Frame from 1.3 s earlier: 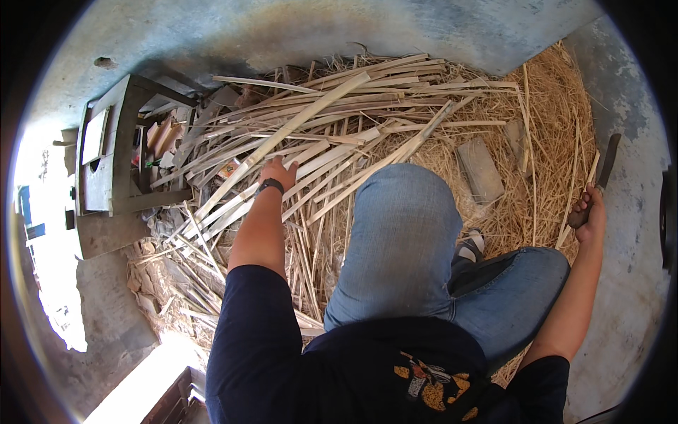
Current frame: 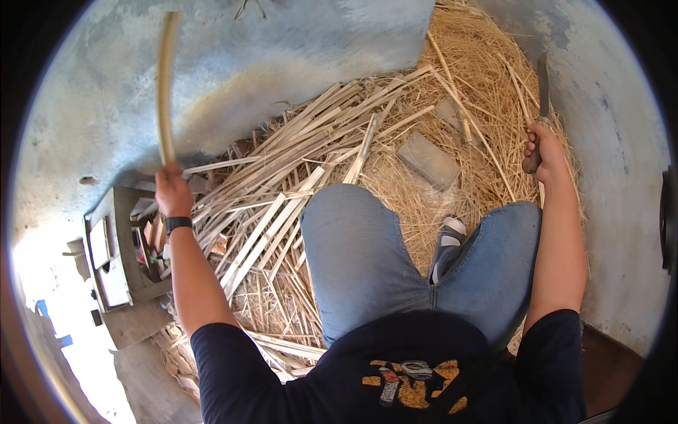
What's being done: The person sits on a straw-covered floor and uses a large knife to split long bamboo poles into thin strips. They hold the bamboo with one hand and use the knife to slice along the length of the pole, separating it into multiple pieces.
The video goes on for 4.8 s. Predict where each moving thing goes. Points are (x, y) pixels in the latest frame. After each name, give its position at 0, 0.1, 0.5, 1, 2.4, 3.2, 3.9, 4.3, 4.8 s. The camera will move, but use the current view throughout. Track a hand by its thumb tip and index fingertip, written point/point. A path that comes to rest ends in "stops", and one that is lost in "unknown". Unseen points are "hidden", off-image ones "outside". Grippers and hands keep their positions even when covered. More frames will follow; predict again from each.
long bamboo strip: (171, 175) (153, 168) (118, 142) outside (502, 35) (592, 97) (510, 12) (501, 21) (449, 17)
large knife with wooden handle: (543, 114) (550, 117) (580, 125) (565, 135) (548, 126) (532, 121) (447, 158) (429, 154) (424, 149)
left hand: (174, 167)/(174, 168) (149, 160)/(152, 158) (65, 132)/(72, 112) unknown
right hand: (530, 122)/(535, 131) (535, 125)/(539, 135) (562, 133)/(567, 142) (546, 143)/(548, 150) (539, 149)/(536, 138) (528, 155)/(521, 144) (445, 190)/(442, 179) (428, 174)/(427, 157) (421, 170)/(421, 146)

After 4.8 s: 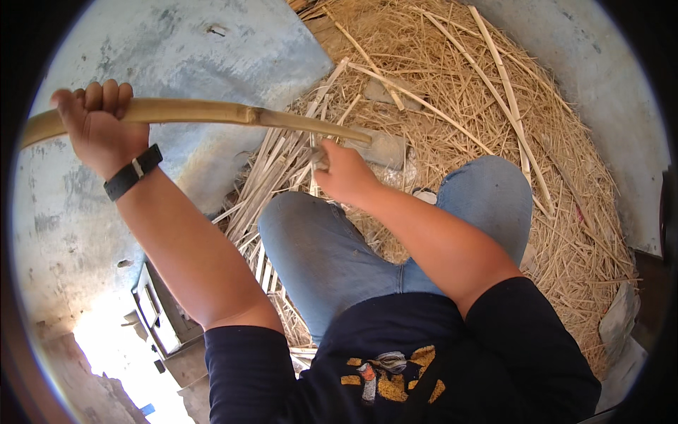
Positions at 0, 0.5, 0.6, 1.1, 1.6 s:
long bamboo strip: (175, 110) (168, 105) (174, 96) (175, 79) (175, 79)
large knife with wooden handle: (317, 152) (277, 130) (282, 124) (286, 110) (282, 108)
left hand: (60, 86)/(88, 104) (70, 78)/(98, 85) (79, 67)/(108, 76) unknown
right hand: (320, 171)/(316, 149) (309, 180)/(309, 153) (315, 173)/(318, 146) (321, 168)/(320, 141) (323, 166)/(321, 140)

